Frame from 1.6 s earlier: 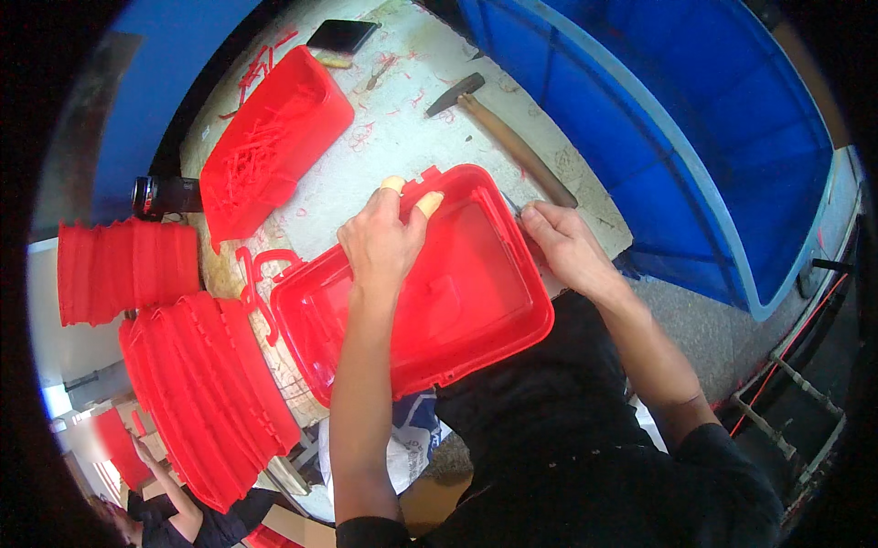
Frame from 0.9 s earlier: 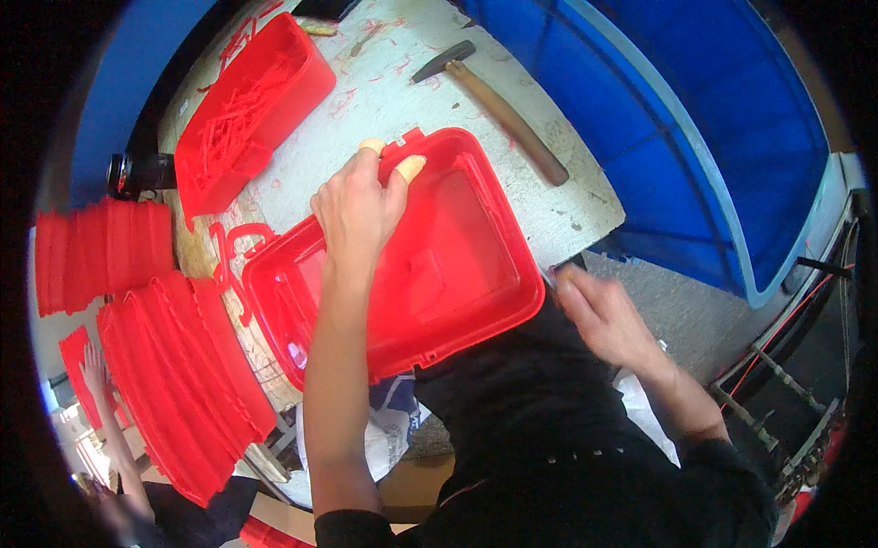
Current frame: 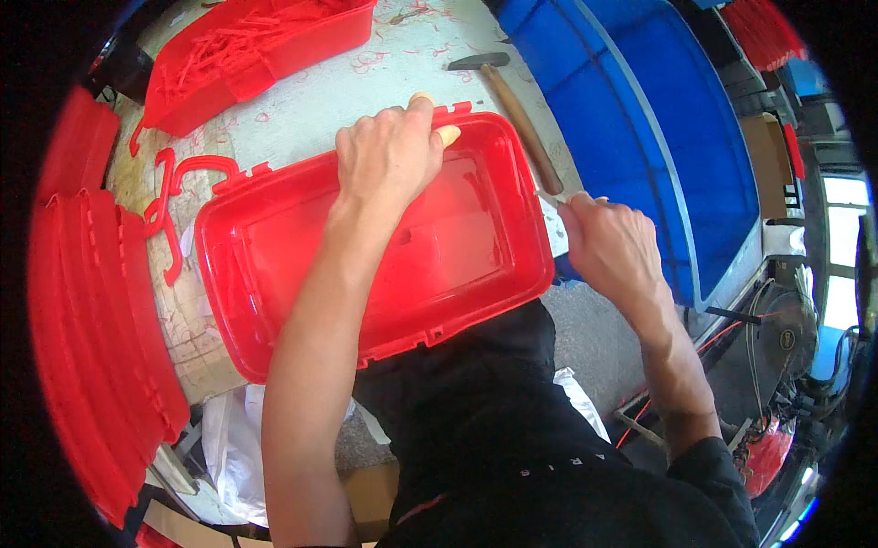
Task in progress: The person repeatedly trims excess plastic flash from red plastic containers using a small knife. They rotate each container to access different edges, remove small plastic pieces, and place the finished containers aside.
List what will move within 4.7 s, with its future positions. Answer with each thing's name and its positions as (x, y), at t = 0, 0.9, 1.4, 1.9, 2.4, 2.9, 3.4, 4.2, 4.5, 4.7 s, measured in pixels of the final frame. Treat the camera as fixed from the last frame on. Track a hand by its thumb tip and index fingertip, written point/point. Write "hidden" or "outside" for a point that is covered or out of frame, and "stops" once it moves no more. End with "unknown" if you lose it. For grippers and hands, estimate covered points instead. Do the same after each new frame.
red plastic toolbox lid: (384, 247) (376, 241) (375, 247) (373, 246) (277, 140) (349, 162) (275, 211) (345, 210) (343, 199) (320, 198)
small yellow-handled knife: (556, 205) (513, 199) (522, 196) (549, 214) (506, 173) hidden hidden (539, 195) stops
red plastic handle: (206, 163) (206, 163) (206, 163) (206, 163) hidden hidden hidden (157, 161) (188, 159) (182, 162)
left hand: (445, 132)/(411, 122) (441, 136)/(407, 125) (436, 140)/(404, 126) (424, 149)/(394, 119) (267, 333)/(232, 259) (214, 286)/(213, 115) (233, 282)/(200, 230) (211, 174)/(210, 155) (185, 159)/(185, 138) (159, 156)/(160, 143)
right hand: (568, 210)/(580, 221) (522, 213)/(536, 201) (524, 213)/(536, 189) (549, 226)/(550, 212) (542, 218)/(536, 183) (587, 197)/(577, 121) (475, 234)/(441, 156) (460, 277)/(435, 268) (490, 192)/(472, 170) (473, 154)/(455, 128)

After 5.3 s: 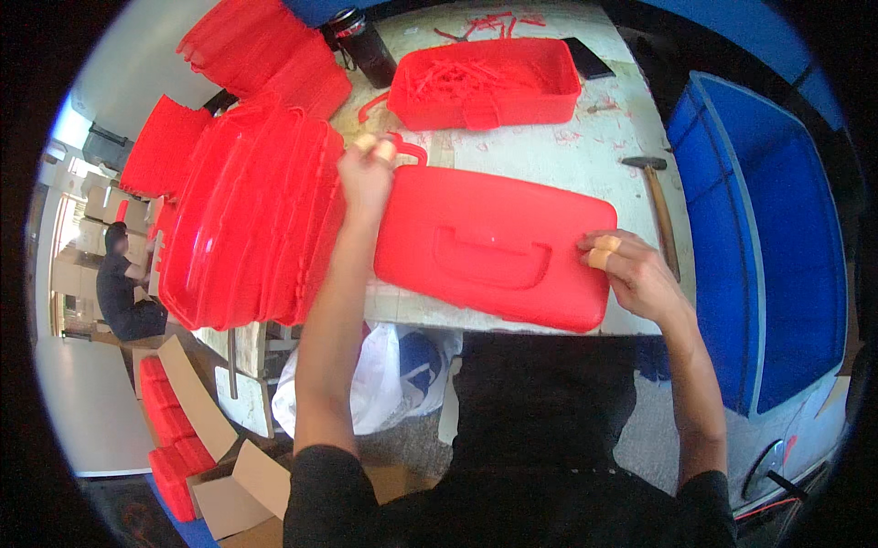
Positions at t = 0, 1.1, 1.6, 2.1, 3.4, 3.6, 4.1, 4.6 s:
red plastic toolbox lid: (494, 249) (497, 259) (526, 302) (501, 336) (553, 281) (548, 283) (544, 293) (537, 302)
red plastic handle: (403, 147) (454, 130) (451, 171) (633, 192) (580, 228) (570, 247) (600, 287) (584, 298)
left hand: (384, 145)/(386, 140) (456, 136)/(460, 118) (452, 201)/(447, 189) (402, 283)/(393, 251) (533, 135)/(520, 146) (517, 152)/(502, 171) (511, 189)/(502, 203) (536, 195)/(534, 196)
right hand: (604, 262)/(589, 245) (466, 140)/(466, 129) (467, 183)/(465, 173) (630, 213)/(627, 209) (564, 229)/(560, 234) (553, 247)/(554, 242) (588, 274)/(583, 271) (565, 269)/(566, 256)

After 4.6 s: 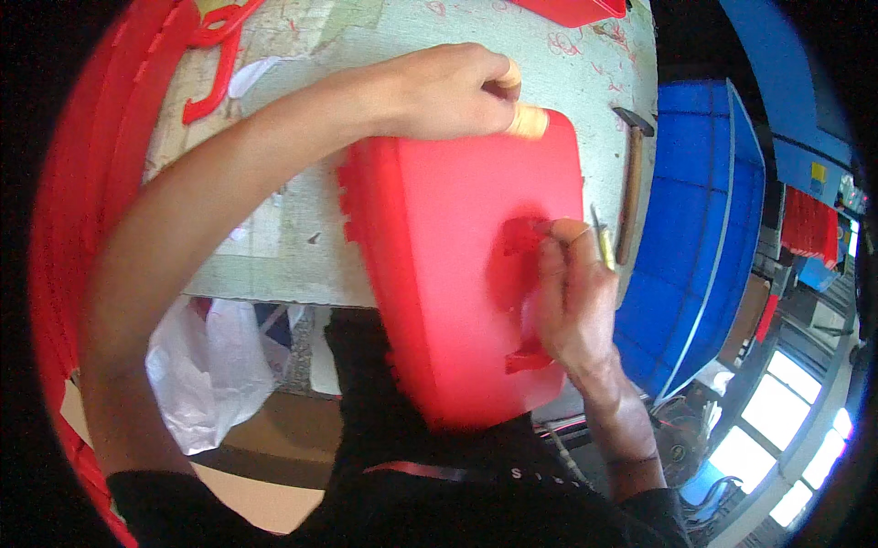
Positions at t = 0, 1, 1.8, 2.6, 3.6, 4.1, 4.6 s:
red plastic toolbox lid: (473, 267) (457, 255) (447, 263) (517, 260) (515, 323) (512, 328) (510, 329)
small yellow-handled knife: (604, 241) (604, 241) (558, 357) (607, 243) (576, 331) (568, 340) (551, 374)
red plastic handle: (546, 281) (513, 268) (454, 243) (503, 247) (561, 361) (570, 367) (554, 365)
left hand: (536, 125)/(510, 113) (447, 66)/(441, 55) (403, 60)/(360, 83) (377, 119)/(384, 92) (510, 404)/(462, 310) (518, 397)/(486, 366) (514, 411)/(453, 309)
right hand: (540, 247)/(547, 228) (529, 237)/(536, 188) (546, 357)/(545, 342) (600, 255)/(606, 236) (587, 336)/(571, 338) (576, 348)/(567, 349) (556, 383)/(554, 383)

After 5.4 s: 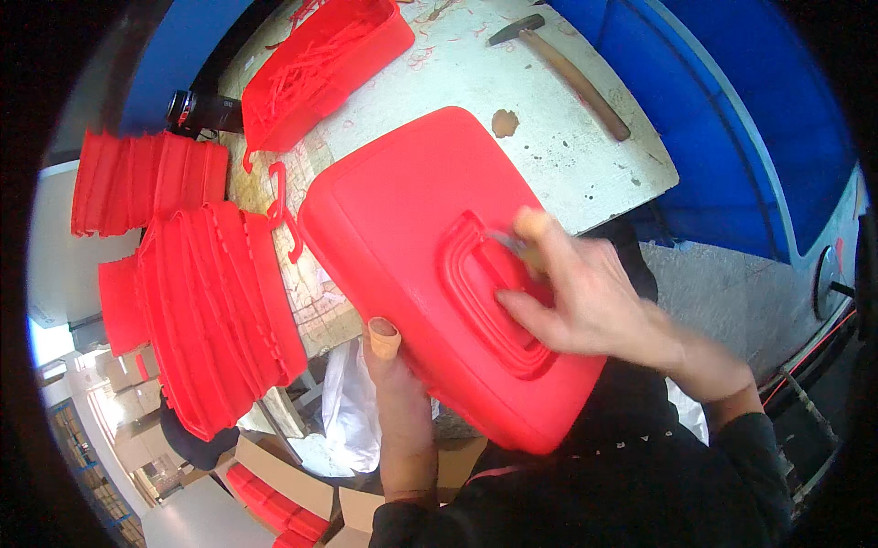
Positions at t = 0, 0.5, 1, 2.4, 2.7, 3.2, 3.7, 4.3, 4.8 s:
red plastic toolbox lid: (453, 274) (470, 279) (103, 328) (443, 304) (486, 268) (499, 280) (390, 202) (155, 352) (171, 342)
small yellow-handled knife: (521, 251) (581, 229) (543, 241) hidden (785, 229) (778, 251) (770, 273) (593, 269) (578, 279)
red plastic handle: (473, 301) (473, 307) (80, 275) hidden hidden hidden hidden hidden hidden
right hand: (512, 297)/(522, 232) (555, 254)/(559, 225) (542, 248)/(534, 223) (608, 313)/(577, 288) (696, 234)/(693, 191) (660, 396)/(647, 300) (697, 276)/(704, 251) (566, 269)/(577, 261) (556, 292)/(554, 271)

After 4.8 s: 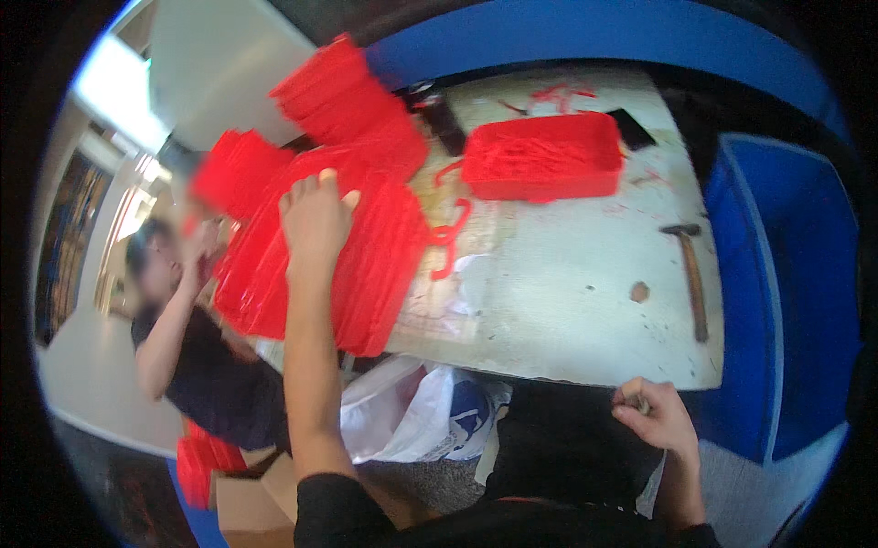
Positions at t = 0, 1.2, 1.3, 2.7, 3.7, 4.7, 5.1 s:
red plastic toolbox lid: (295, 247) (315, 249) stops
small yellow-handled knife: (639, 403) (645, 336) stops
bunch of red plastic handles: hidden hidden hidden hidden hidden (424, 425) (354, 437)
left hand: (354, 200)/(332, 191) (512, 273)/(514, 269) (497, 263)/(498, 260) (426, 409)/(430, 420) (462, 422)/(457, 425) (417, 407)/(416, 404) (354, 435)/(354, 428)
right hand: (614, 411)/(620, 398) (661, 356)/(672, 337) (661, 357)/(672, 337) (680, 334)/(688, 315) (602, 361)/(600, 341) (597, 361)/(594, 343) (594, 362)/(589, 344)

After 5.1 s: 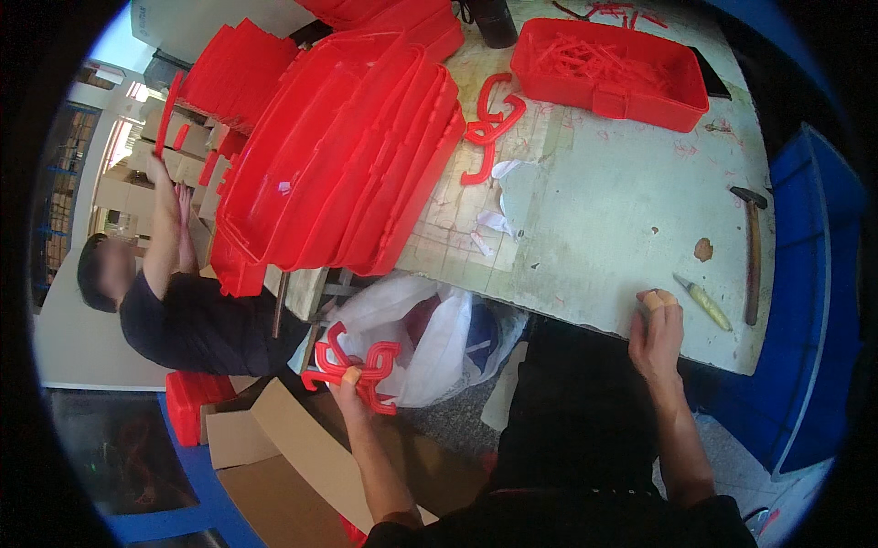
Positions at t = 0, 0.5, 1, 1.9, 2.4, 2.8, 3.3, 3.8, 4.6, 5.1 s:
bunch of red plastic handles: (353, 370) (414, 311) (489, 110) stops
red plastic toolbox lid: hidden hidden hidden (767, 341) (815, 305) hidden (621, 234) (606, 264) (625, 257) (625, 257)
thin red plastic strips: hidden hidden hidden hidden hidden hidden hidden hidden (598, 71) (657, 38)
left hand: (353, 370)/(353, 360) (436, 310)/(411, 286) (502, 83)/(483, 83) (605, 382)/(583, 386) (635, 399)/(631, 394) (720, 138)/(701, 69) (583, 345)/(575, 314) (577, 343)/(591, 331) (591, 79)/(578, 73) outside
right hand: (641, 316)/(644, 295) (637, 319)/(638, 299) (631, 322)/(634, 304) (787, 279)/(788, 282) (802, 286)/(803, 287) unknown

